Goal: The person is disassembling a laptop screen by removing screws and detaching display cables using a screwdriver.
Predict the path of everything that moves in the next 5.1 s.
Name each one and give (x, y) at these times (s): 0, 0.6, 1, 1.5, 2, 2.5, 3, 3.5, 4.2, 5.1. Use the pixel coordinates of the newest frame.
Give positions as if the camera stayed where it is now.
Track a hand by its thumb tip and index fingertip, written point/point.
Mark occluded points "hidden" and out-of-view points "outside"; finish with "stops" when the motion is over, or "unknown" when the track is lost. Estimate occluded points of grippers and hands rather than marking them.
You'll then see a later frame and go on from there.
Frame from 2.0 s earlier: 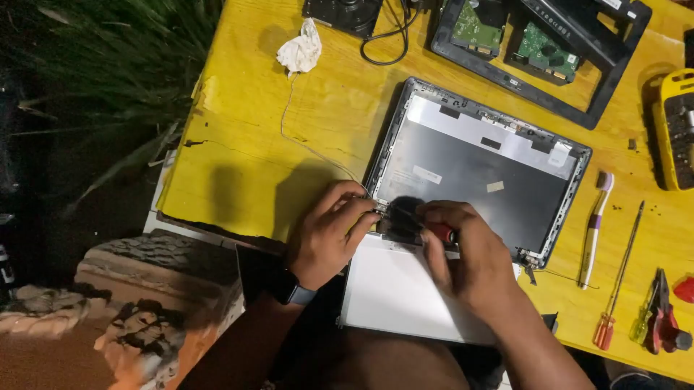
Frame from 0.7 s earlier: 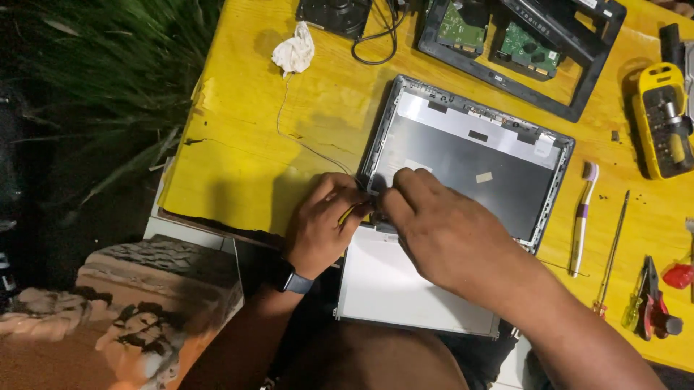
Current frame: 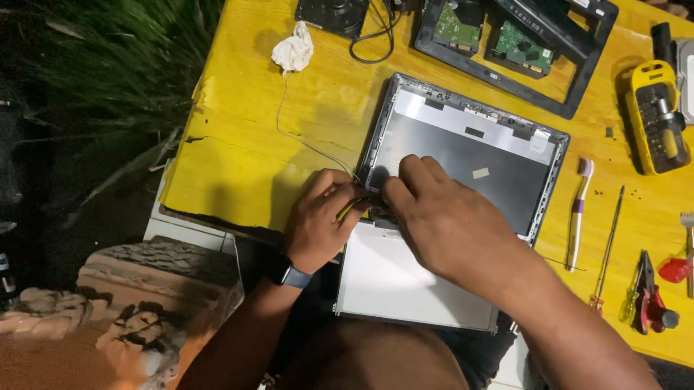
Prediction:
short screwdriver with red and black handle: hidden (395, 192) (402, 190) (407, 187) (424, 188) (438, 192) (519, 206) (525, 215) (534, 220) (575, 224)
left hand: (363, 202)/(358, 199) (368, 199)/(364, 195) (367, 199)/(364, 193) (362, 189)/(369, 185) (362, 188)/(388, 189) (385, 188)/(385, 198) (386, 190)/(380, 200) (382, 195)/(380, 200) (386, 191)/(378, 204) (406, 180)/(404, 186)
right hand: (398, 209)/(402, 204) (389, 197)/(417, 185) (390, 188)/(421, 166) (414, 189)/(417, 175) (436, 193)/(434, 190) (446, 200)/(442, 197) (526, 210)/(526, 206) (533, 219)/(535, 213) (539, 224)/(544, 221) (582, 231)/(587, 231)

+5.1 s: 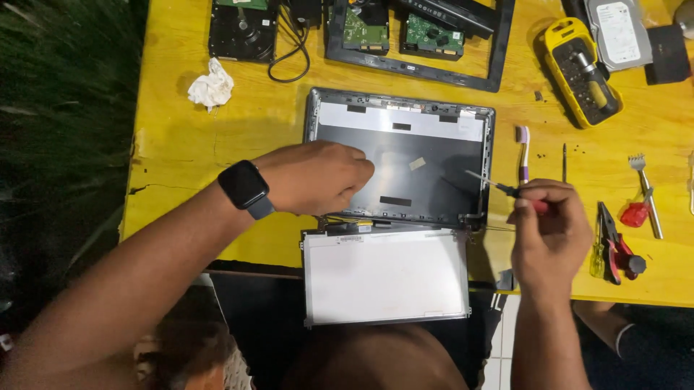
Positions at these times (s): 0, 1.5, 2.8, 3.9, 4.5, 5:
short screwdriver with red and black handle: (512, 193) (593, 206) (450, 208) (527, 235) (529, 233) (516, 231)
left hand: (341, 185)/(340, 191) (341, 126)/(345, 122) (315, 215)/(306, 197) (314, 208)/(307, 194) stops
right hand: (520, 198)/(523, 198) (601, 211)/(618, 205) (462, 208)/(466, 201) (540, 232)/(543, 231) (538, 236)/(553, 233) (524, 237)/(534, 233)

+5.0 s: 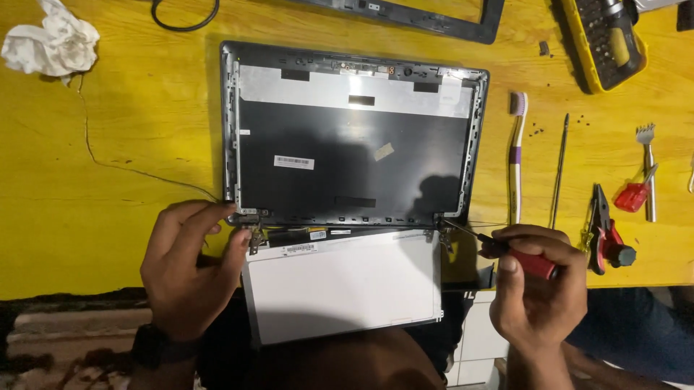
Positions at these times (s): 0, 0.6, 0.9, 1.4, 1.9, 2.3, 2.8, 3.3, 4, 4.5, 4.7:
short screwdriver with red and black handle: (501, 247) (483, 246) (470, 237) (459, 240) (476, 228) (465, 232) (469, 225) (461, 226) (459, 231) (449, 232) (467, 236)
right hand: (511, 258)/(522, 250) (485, 256)/(500, 243) (475, 253)/(479, 234) (468, 279)/(464, 248) (488, 263)/(490, 223) (480, 258)/(474, 230) (483, 241)/(486, 226) (465, 244)/(468, 224) (472, 250)/(466, 228) (478, 252)/(459, 235) (487, 252)/(471, 228)

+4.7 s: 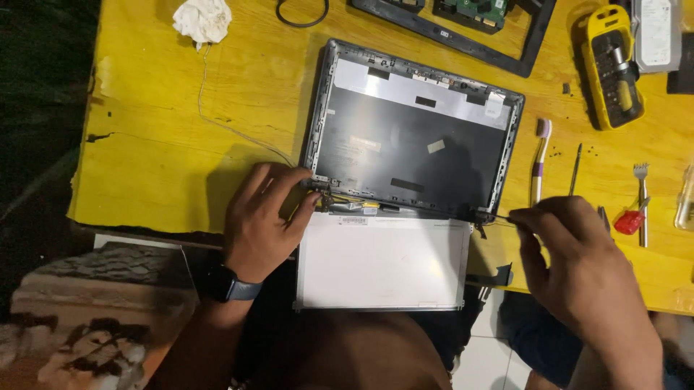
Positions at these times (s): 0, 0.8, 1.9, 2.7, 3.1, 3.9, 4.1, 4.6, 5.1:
short screwdriver with red and black handle: (507, 220) (530, 202) (579, 209) stops
long screwdriver with translucent red handle: (574, 180) (574, 180) (642, 299) (593, 214) (591, 217) (595, 224) (593, 224) stops
left hand: (314, 192)/(309, 175) (313, 198)/(310, 175) (488, 221)/(512, 219) (496, 205)/(506, 206) (494, 205)/(506, 208) (471, 201)/(503, 209) (468, 198)/(507, 211) (458, 198)/(503, 211) (465, 196)/(492, 212)
right hand: (524, 233)/(513, 212) (526, 219)/(538, 222) (667, 313)/(665, 317) (607, 220)/(656, 189) (605, 223)/(648, 193) (617, 226)/(648, 205) (607, 227)/(649, 205) (603, 226)/(646, 217) (610, 223)/(648, 223)

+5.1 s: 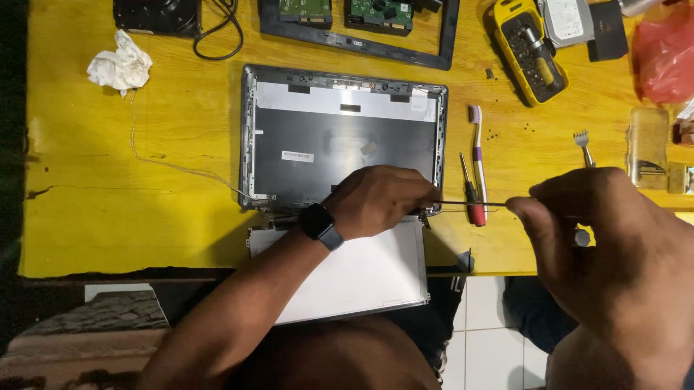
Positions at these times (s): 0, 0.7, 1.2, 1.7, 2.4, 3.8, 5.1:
long screwdriver with translucent red handle: (507, 205) (514, 201) (513, 198) (513, 197) (514, 205) (514, 200) (542, 201)
left hand: (404, 194)/(431, 206) (431, 202)/(429, 204) (434, 201)/(428, 205) (438, 203)/(438, 203) (455, 204)/(461, 202) (461, 215)/(456, 203) (414, 203)/(413, 203)
right hand: (520, 199)/(552, 194) (523, 200)/(545, 188) (545, 187)/(542, 176) (566, 205)/(584, 181) (534, 208)/(558, 156) (479, 201)/(486, 193) (500, 200)/(506, 188)

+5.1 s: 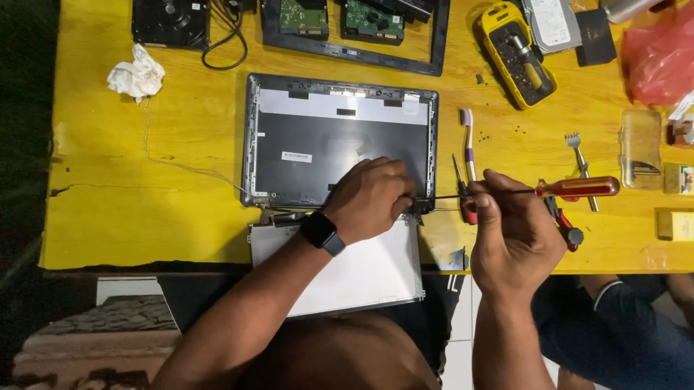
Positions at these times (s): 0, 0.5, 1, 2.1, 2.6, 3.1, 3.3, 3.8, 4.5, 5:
long screwdriver with translucent red handle: (520, 192) (621, 233) (645, 242) (554, 223) (558, 220) (542, 221) (496, 223) (387, 220) (333, 204) (333, 204)
left hand: (407, 200)/(406, 200) (452, 169)/(442, 179) (468, 136)/(473, 150) (389, 213)/(396, 201) (286, 233)/(291, 210) (259, 225)/(245, 212) (259, 218)/(252, 200) (250, 208)/(250, 198) stops
right hand: (482, 192)/(488, 180) (644, 237)/(654, 230) (625, 232)/(629, 227) (533, 220)/(534, 210) (536, 216)/(536, 210) (525, 217)/(525, 208) (455, 217)/(456, 209) (373, 221)/(374, 215) (319, 209)/(326, 200) (313, 205)/(319, 203)

